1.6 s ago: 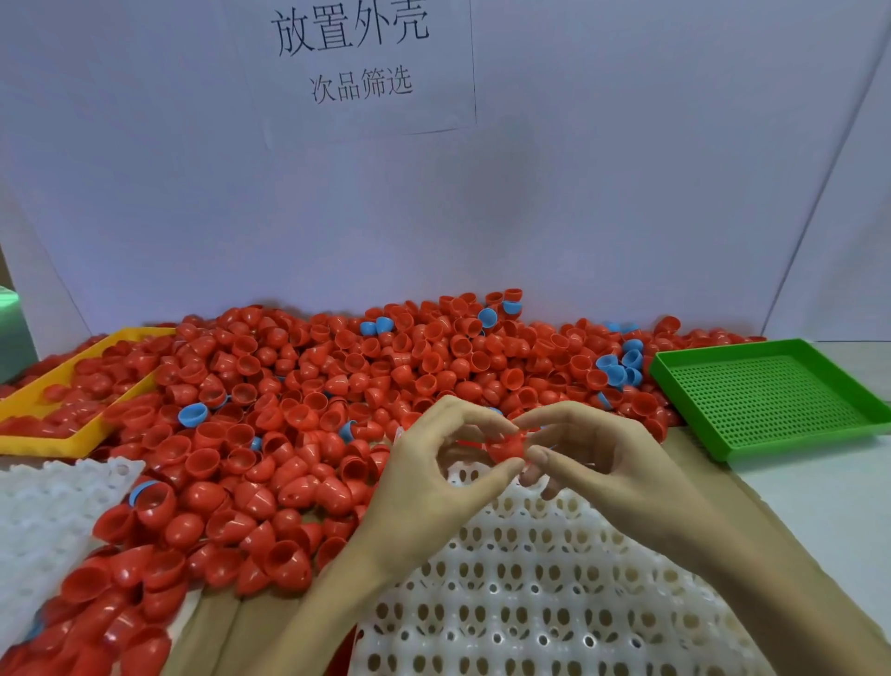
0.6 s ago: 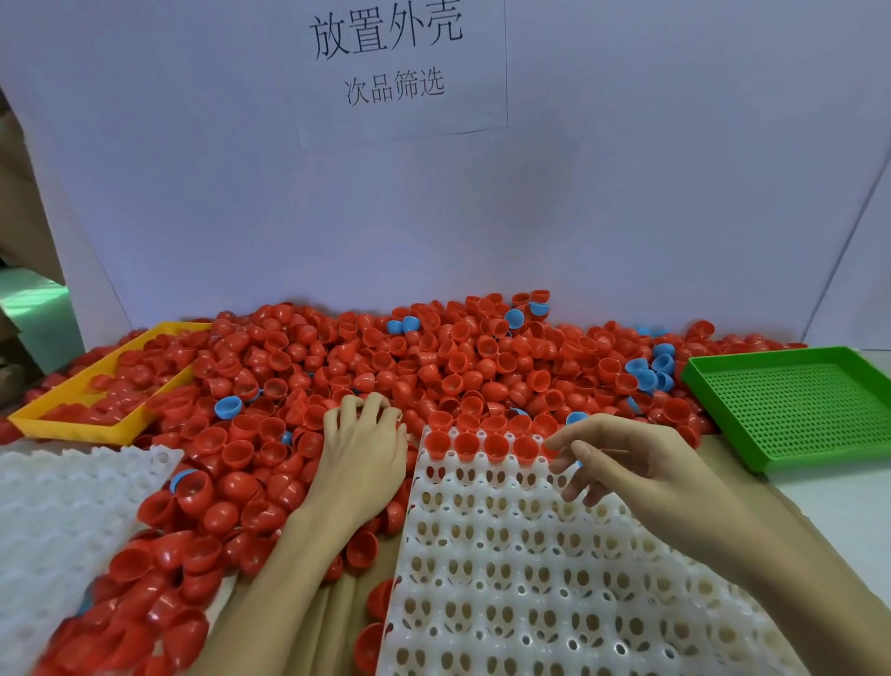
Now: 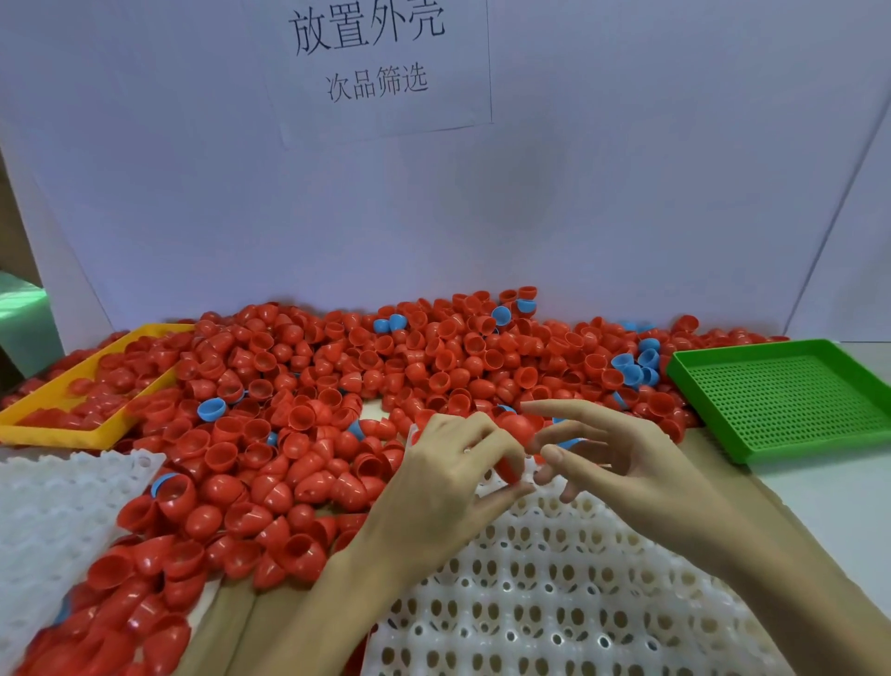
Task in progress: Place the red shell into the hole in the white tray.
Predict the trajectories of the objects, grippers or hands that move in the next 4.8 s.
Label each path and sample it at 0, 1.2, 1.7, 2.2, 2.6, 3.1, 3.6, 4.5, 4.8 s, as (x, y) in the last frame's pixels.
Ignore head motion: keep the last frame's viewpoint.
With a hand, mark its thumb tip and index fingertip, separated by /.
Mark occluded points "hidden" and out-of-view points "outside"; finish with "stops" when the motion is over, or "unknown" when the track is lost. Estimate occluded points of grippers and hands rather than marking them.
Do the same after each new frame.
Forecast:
red plastic shell: (515, 429) (539, 436) (532, 450) (528, 487) (558, 453) (613, 452) (586, 439) stops
red plastic shell: (508, 468) (507, 447) (503, 434) (523, 443) (539, 431) (593, 437) (597, 426) (606, 432) hidden
left hand: (532, 485)/(516, 466) (495, 421)/(522, 439) (497, 431)/(520, 416) (513, 444)/(534, 416) (516, 442)/(527, 418) (548, 481)/(556, 451) (525, 460)/(521, 412) (532, 485)/(537, 488) (536, 481)/(535, 485)
right hand: (546, 452)/(526, 403) (541, 459)/(525, 411) (546, 442)/(526, 435) (533, 470)/(515, 462) (566, 447)/(547, 432) (591, 422)/(606, 447) (589, 431)/(595, 433) (600, 408)/(588, 401) (530, 385)/(515, 376)

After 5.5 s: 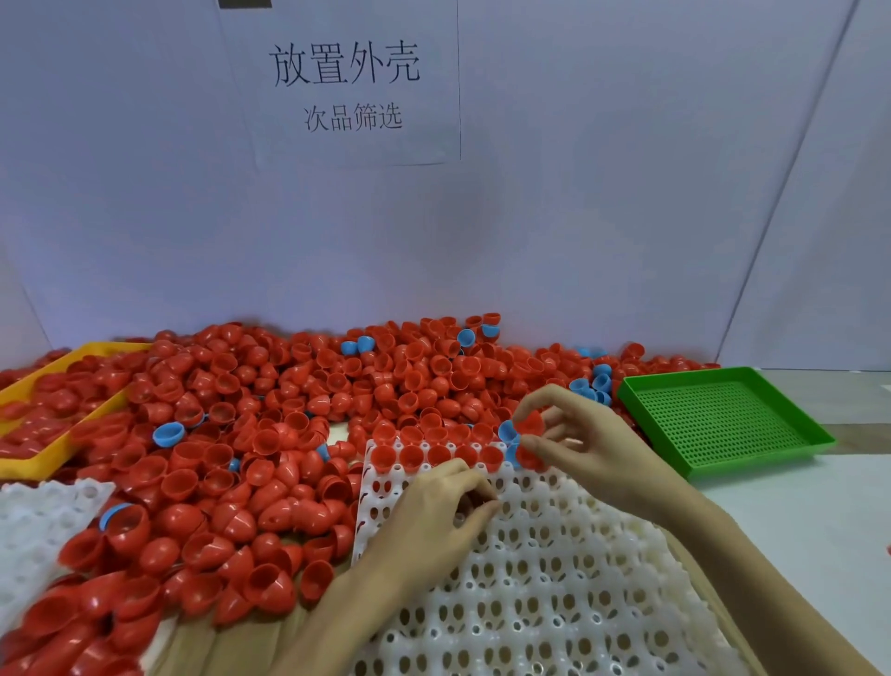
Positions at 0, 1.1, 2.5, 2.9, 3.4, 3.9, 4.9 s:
red plastic shell: (528, 422) (517, 468) (607, 446) (606, 448) (517, 447) (505, 495) (492, 475)
red plastic shell: hidden hidden hidden hidden (501, 477) (467, 501) (461, 489)
left hand: (500, 501)/(500, 504) (483, 465)/(496, 426) (470, 447)/(473, 438) (421, 402)/(413, 436) (504, 507)/(519, 498) (489, 510)/(475, 491) (460, 479)/(476, 467)
right hand: (520, 438)/(516, 420) (520, 471)/(509, 433) (586, 447)/(581, 439) (583, 443)/(580, 440) (537, 480)/(518, 424) (510, 510)/(503, 484) (501, 496)/(486, 458)

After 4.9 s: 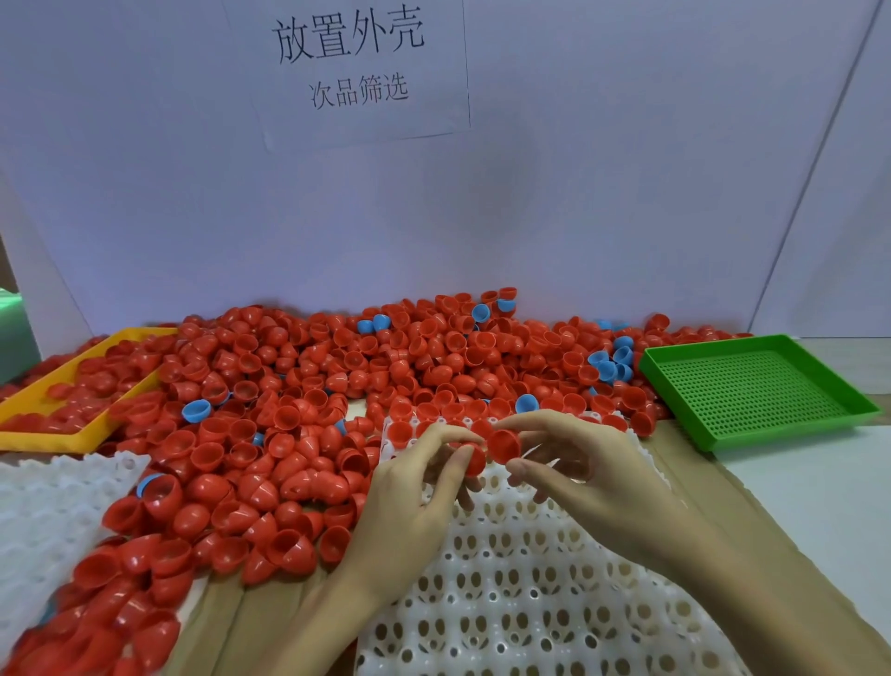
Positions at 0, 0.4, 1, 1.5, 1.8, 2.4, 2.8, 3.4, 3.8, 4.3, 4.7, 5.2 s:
red plastic shell: (503, 446) (502, 456) (398, 454) (400, 480) stops
red plastic shell: (472, 460) (473, 438) (385, 427) (402, 450) stops
red plastic shell: hidden hidden hidden hidden hidden hidden hidden hidden (506, 459) (496, 461) (478, 453) (480, 475)
red plastic shell: hidden hidden hidden hidden hidden hidden hidden hidden (473, 467) (458, 465) (453, 472) (443, 449)
left hand: (469, 448)/(485, 437) (478, 454)/(482, 439) (390, 445)/(397, 433) (399, 441)/(407, 430) (344, 420)/(340, 404) (333, 430)/(339, 416) (377, 387)/(376, 388) (384, 420)/(389, 415) (478, 493)/(480, 482) (468, 478)/(452, 446) (441, 455)/(468, 444) (461, 458)/(451, 430)
right hand: (511, 465)/(495, 428) (496, 482)/(502, 445) (517, 462)/(498, 435) (521, 451)/(529, 380) (521, 452)/(526, 380) (520, 453)/(522, 386) (517, 457)/(515, 391) (520, 457)/(511, 400) (498, 476)/(471, 440) (491, 484)/(484, 438) (484, 489)/(470, 419) (481, 475)/(482, 484)

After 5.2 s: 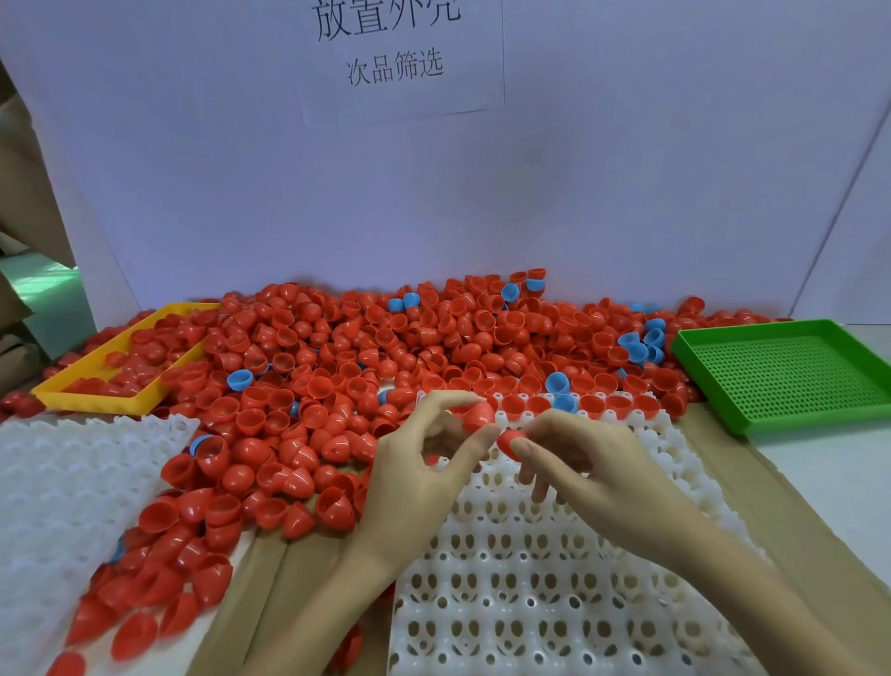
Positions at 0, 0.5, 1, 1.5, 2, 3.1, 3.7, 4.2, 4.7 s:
red plastic shell: (512, 443) (517, 447) (462, 445) stops
red plastic shell: (477, 417) (491, 419) (455, 433) (460, 424) stops
left hand: (495, 427)/(485, 401) (505, 449)/(505, 438) (465, 443)/(462, 447) (445, 426)/(451, 427) (384, 374)/(395, 363) (421, 384)/(440, 353) (398, 370)/(430, 352) (431, 402)/(431, 379) (489, 464)/(497, 420)
right hand: (513, 443)/(513, 454) (518, 429)/(509, 458) (549, 413)/(527, 428) (554, 411)/(531, 423) (563, 401)/(541, 413) (560, 409)/(537, 422) (564, 408)/(541, 420) (557, 417)/(535, 424) (516, 428)/(503, 410)

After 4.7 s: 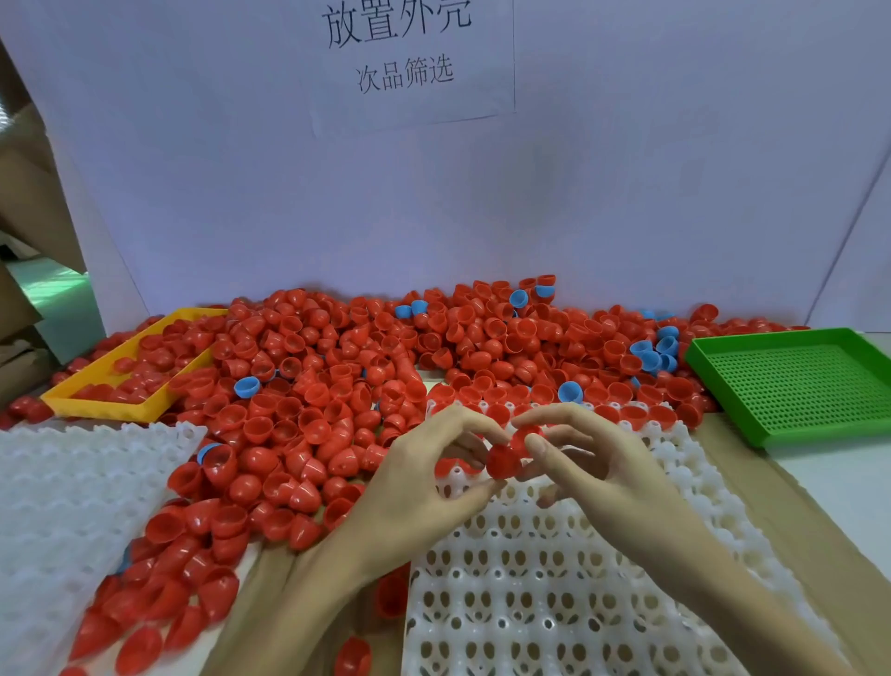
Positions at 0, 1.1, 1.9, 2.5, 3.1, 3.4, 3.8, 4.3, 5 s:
red plastic shell: (503, 461) (481, 442) (503, 461) stops
red plastic shell: (526, 442) (495, 426) (501, 436) stops
red plastic shell: hidden hidden hidden hidden (378, 391) (513, 417) (553, 419) (554, 414) hidden
red plastic shell: hidden hidden hidden hidden hidden (478, 423) (515, 415) (418, 385) hidden
left hand: (501, 477)/(509, 432) (507, 452)/(484, 444) (487, 461)/(484, 456) (397, 394)/(401, 374) (399, 396)/(395, 373) (505, 438)/(480, 380) (512, 439)/(502, 403) (437, 395)/(420, 370) (414, 361)/(415, 353)
right hand: (530, 441)/(516, 422) (560, 434)/(543, 406) (568, 429)/(548, 409) (571, 428)/(550, 414) (572, 429)/(550, 418) (528, 453)/(535, 378) (540, 446)/(541, 410) (561, 427)/(559, 393) (581, 420)/(567, 403)

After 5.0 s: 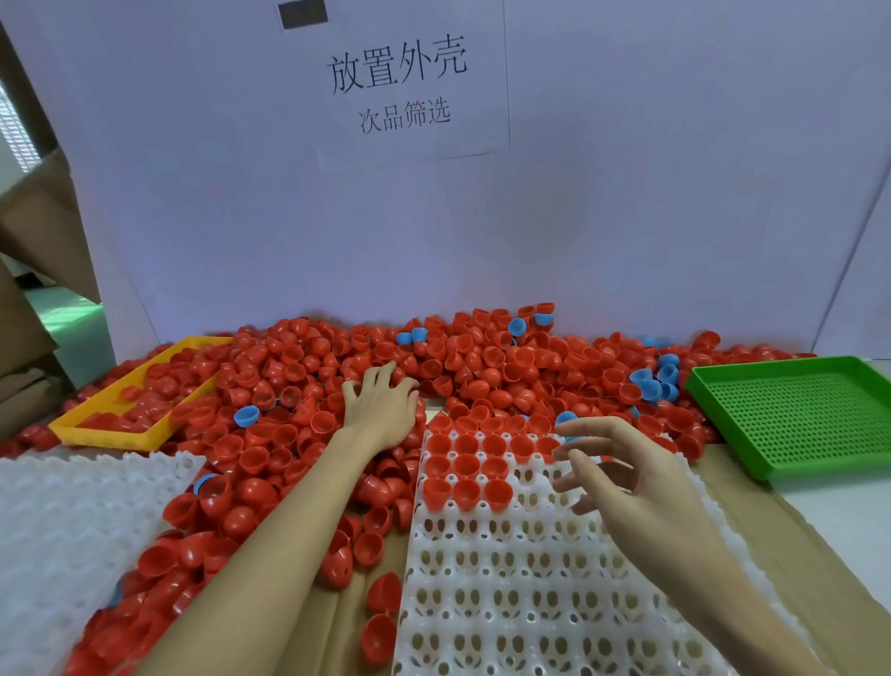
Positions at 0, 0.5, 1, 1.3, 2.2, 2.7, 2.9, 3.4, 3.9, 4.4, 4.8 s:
red plastic shell: hidden hidden hidden hidden hidden (503, 471) (517, 472) (530, 468) (535, 460) (530, 497) (528, 496)
red plastic shell: hidden hidden (377, 392) (365, 383) (361, 362) (478, 502) (480, 483) (490, 455) (464, 451) hidden hidden
left hand: (413, 389)/(414, 381) (396, 386)/(406, 372) (396, 398)/(380, 363) (372, 399)/(388, 378) (372, 360)/(385, 375) (485, 440)/(503, 526) (478, 439)/(516, 447) (492, 464)/(495, 439) (470, 455)/(478, 434) (452, 458)/(460, 454) (335, 478)/(343, 467)
right hand: (573, 453)/(558, 436) (572, 455)/(555, 440) (571, 458)/(553, 443) (571, 458)/(553, 443) (562, 463)/(546, 449) (515, 502)/(491, 448) (518, 498)/(512, 455) (520, 483)/(529, 469) (547, 476)/(539, 474) (539, 502)/(520, 493) (541, 489)/(519, 488)

